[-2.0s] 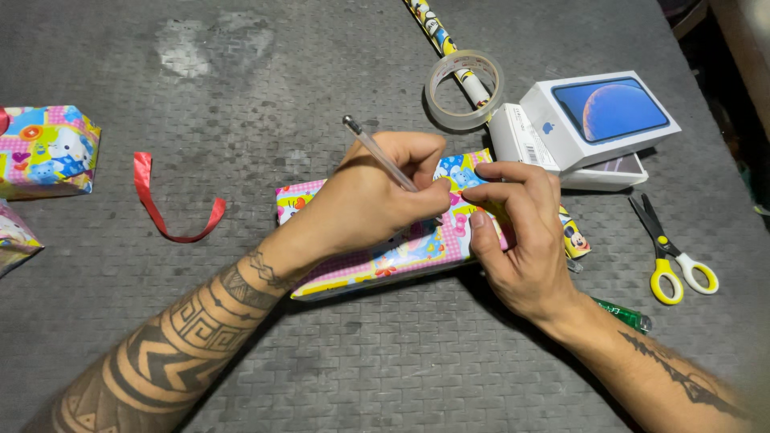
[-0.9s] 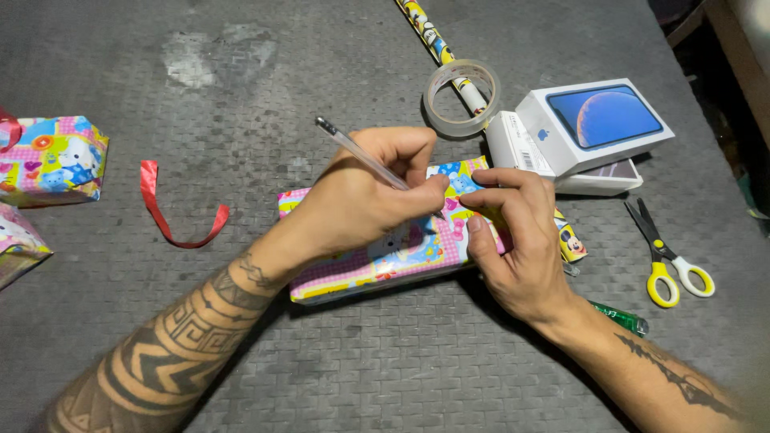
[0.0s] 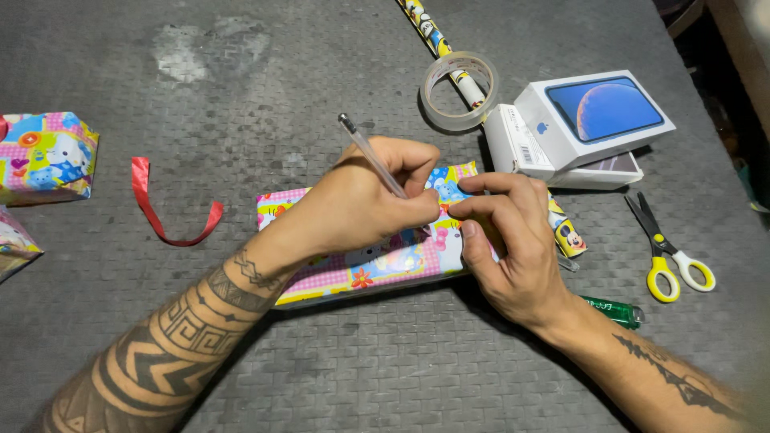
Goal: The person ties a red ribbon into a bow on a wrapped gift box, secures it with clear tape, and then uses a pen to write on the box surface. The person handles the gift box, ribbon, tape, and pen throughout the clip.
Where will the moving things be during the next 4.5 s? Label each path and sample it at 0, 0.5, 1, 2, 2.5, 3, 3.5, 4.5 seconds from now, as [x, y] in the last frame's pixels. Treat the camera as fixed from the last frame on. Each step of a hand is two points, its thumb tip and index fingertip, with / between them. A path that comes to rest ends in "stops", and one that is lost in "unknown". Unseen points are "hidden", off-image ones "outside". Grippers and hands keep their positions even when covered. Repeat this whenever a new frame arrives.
large Hello Kitty wrapped gift box: [375, 241] [377, 240] [376, 241] [376, 243] [375, 241] [376, 234] [381, 232] [405, 175]
clear ballpoint pen: [383, 171] [382, 169] [386, 174] [387, 166] [382, 169] [266, 59] [203, 214] [252, 181]
left hand: [433, 204]/[394, 200] [430, 205]/[391, 201] [439, 208]/[397, 204] [445, 197]/[404, 198] [441, 193]/[399, 198] outside/[358, 45] [269, 226]/[261, 151] [310, 248]/[278, 100]
right hand: [465, 223]/[460, 207] [465, 224]/[459, 209] [464, 224]/[458, 208] [464, 224]/[458, 208] [482, 213]/[463, 202] [480, 216]/[466, 202] [487, 204]/[484, 182] [504, 196]/[517, 147]

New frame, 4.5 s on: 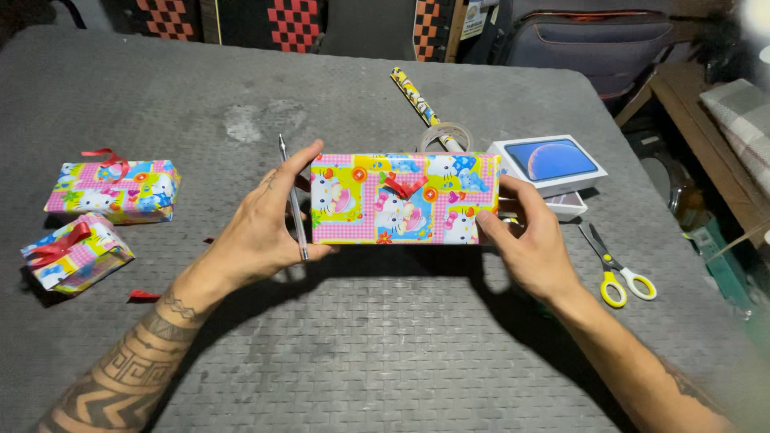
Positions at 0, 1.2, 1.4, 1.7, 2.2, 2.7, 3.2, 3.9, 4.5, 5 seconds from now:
large Hello Kitty wrapped gift box: [404, 200] [386, 226] stops
clear ballpoint pen: [294, 198] [282, 192] [335, 189] [468, 212] [571, 232] [579, 251] [566, 242] [581, 205] [587, 184] [566, 192]
clear pen cap: [534, 272] [534, 272] [534, 272] [534, 272] [534, 272] [540, 228] [546, 180] [574, 163] [587, 148] [557, 174]
left hand: [331, 252]/[317, 143] [328, 226]/[293, 137] [350, 182]/[337, 126] [456, 209]/[465, 145] [519, 254]/[527, 226] [538, 283]/[548, 272] [549, 170]/[551, 175] [583, 167]/[586, 153] [598, 156]/[609, 175] [581, 131]/[564, 114]
right hand: [481, 217]/[490, 181] [466, 234]/[470, 213] [484, 216]/[484, 203] [496, 217]/[484, 219] [574, 244]/[578, 245] [589, 263]/[584, 254] [573, 258]/[575, 230] [598, 235]/[587, 231] [604, 192]/[582, 208] [583, 221]/[581, 219]

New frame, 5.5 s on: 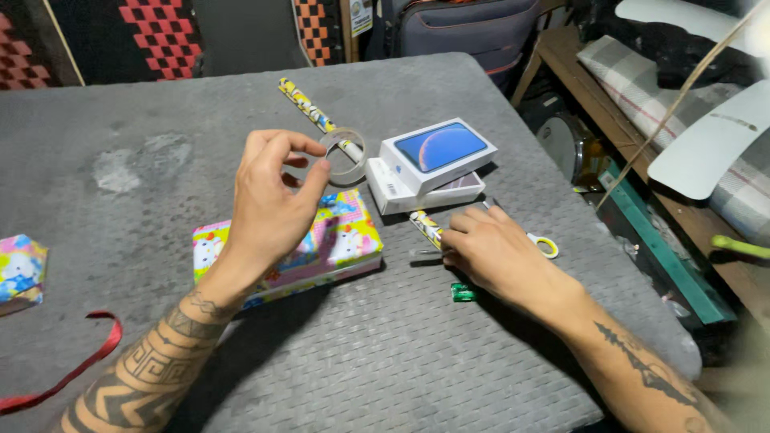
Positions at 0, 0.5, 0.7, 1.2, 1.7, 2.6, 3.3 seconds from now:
large Hello Kitty wrapped gift box: [307, 249] [307, 249] [289, 243] [262, 242] [139, 226] [54, 171] outside
clear ballpoint pen: [436, 255] [407, 266] [407, 266] [407, 266] [407, 266] hidden hidden
clear pen cap: [420, 255] [402, 266] [402, 266] [402, 266] [402, 266] hidden hidden
left hand: [328, 164]/[319, 153] [235, 204]/[220, 187] [212, 242]/[187, 198] [202, 314]/[151, 206] [72, 328]/outside outside outside
right hand: [447, 263]/[452, 252] [396, 261]/[398, 227] [370, 232]/[372, 224] [331, 223]/[342, 233] [240, 196]/[249, 189] [129, 156]/[144, 171] [58, 219]/[66, 197]

